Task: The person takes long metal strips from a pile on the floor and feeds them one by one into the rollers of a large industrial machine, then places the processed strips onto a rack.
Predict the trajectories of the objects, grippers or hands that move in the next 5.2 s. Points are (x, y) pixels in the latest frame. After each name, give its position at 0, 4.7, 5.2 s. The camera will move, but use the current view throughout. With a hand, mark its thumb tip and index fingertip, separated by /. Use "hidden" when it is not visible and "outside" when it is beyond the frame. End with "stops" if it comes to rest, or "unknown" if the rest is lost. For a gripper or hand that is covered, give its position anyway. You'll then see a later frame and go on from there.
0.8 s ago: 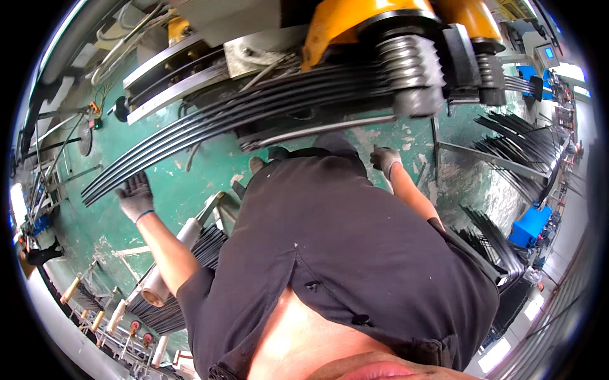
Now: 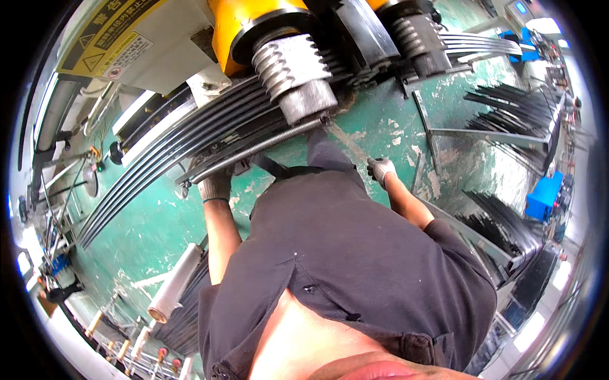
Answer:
bundle of black metal strips: (333, 68) (305, 56) (295, 69)
right hand: (367, 158)/(368, 162) (292, 61)/(288, 56) (282, 68)/(280, 65)

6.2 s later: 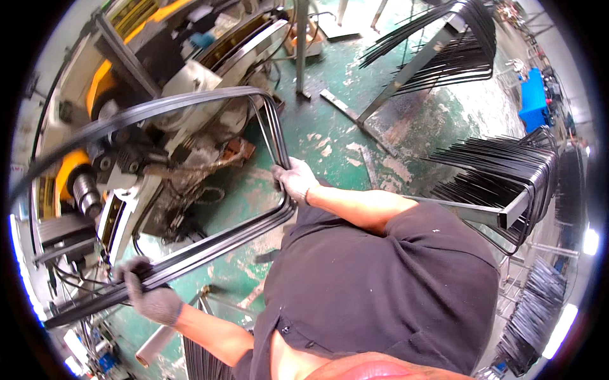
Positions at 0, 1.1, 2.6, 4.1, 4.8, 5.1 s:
bundle of black metal strips: (280, 152) (470, 30) hidden hidden hidden hidden
left hand: (130, 277)/(125, 265) (426, 31)/(422, 24) (271, 256)/(262, 251) outside outside outside
right hand: (273, 168)/(275, 171) (469, 27)/(469, 18) (364, 143)/(365, 140) (219, 333)/(213, 328) (213, 346)/(215, 343) (206, 352)/(207, 344)

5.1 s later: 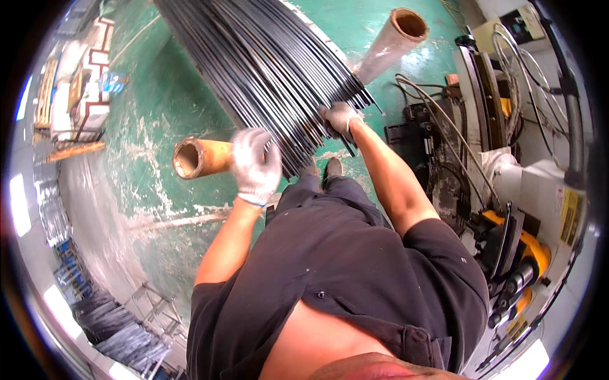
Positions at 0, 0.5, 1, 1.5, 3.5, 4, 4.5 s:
bundle of black metal strips: (284, 71) (323, 145) (384, 190) (458, 234) (487, 259) (512, 272) (500, 252)
left hand: (273, 141)/(270, 133) (314, 107)/(320, 113) (425, 134)/(428, 132) (532, 181)/(534, 182) (523, 139)/(523, 146) (520, 116)/(523, 127) (517, 170)/(516, 176)
right hand: (320, 112)/(331, 125) (393, 292)/(397, 291) (416, 312)/(420, 313) (454, 299)/(456, 294) (488, 267)/(489, 261) (478, 282)/(473, 275) (470, 273)/(465, 268)

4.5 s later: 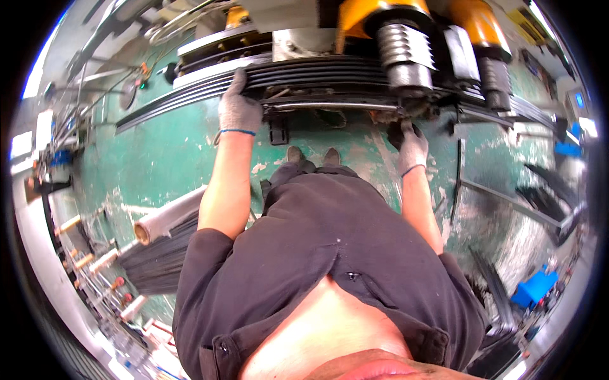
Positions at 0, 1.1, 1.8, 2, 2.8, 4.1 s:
bundle of black metal strips: (376, 73) (251, 81) (430, 74) (430, 74) (430, 74) (445, 83)
left hand: (238, 73)/(251, 67) (113, 126)/(121, 114) (214, 129)/(224, 117) (294, 121)/(295, 113) (257, 104)/(268, 97) unknown
right hand: (408, 121)/(405, 121) (395, 187)/(388, 189) (414, 154)/(413, 161) (421, 143)/(418, 150) (400, 189)/(397, 195) (453, 67)/(450, 61)

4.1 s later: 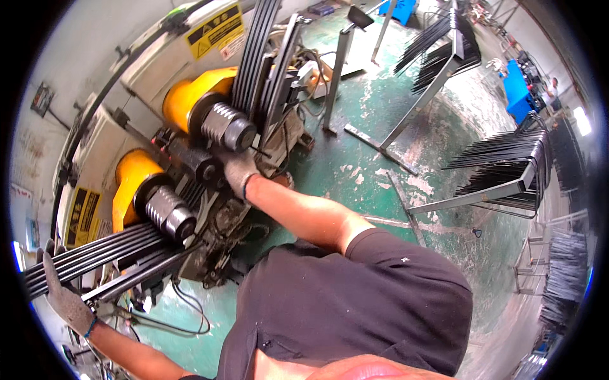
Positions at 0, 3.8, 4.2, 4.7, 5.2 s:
bundle of black metal strips: (209, 179) (237, 170) (373, 145) (463, 63) (465, 48)
left hand: (46, 260)/(47, 245) (37, 219)/(32, 195) (192, 321)/(189, 298) (407, 151)/(406, 147) (400, 157)/(393, 157)
right hand: (216, 149)/(217, 143) (223, 178)/(224, 163) (365, 118)/(365, 120) (465, 55)/(468, 53) (453, 41)/(455, 41)

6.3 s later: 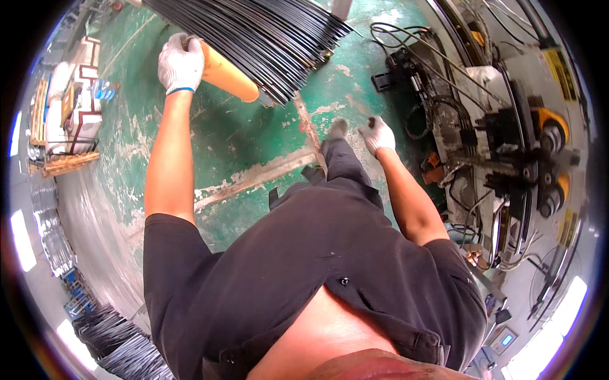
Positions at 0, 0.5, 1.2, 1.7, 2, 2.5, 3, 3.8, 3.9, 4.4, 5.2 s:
bundle of black metal strips: hidden hidden (267, 37) (264, 33) (265, 17) (305, 68) (409, 109) (515, 127) (519, 129) (523, 140) (509, 139)
left hand: (192, 38)/(186, 38) (193, 27)/(191, 34) (191, 32)/(189, 38) (192, 29)/(192, 34) (211, 39)/(210, 33) (282, 43)/(292, 47) (367, 14)/(371, 14) (479, 3)/(482, 8) (477, 5)/(480, 10) (492, 27)/(498, 36) (482, 15)/(485, 21)
right hand: (361, 127)/(372, 119) (280, 61)/(300, 42) (299, 61)/(301, 59) (294, 59)/(304, 57) (298, 45)/(311, 50) (406, 208)/(419, 210) (457, 247)/(460, 244) (518, 200)/(517, 199) (527, 189)/(524, 188) (519, 162)/(517, 161) (507, 170)/(500, 167)

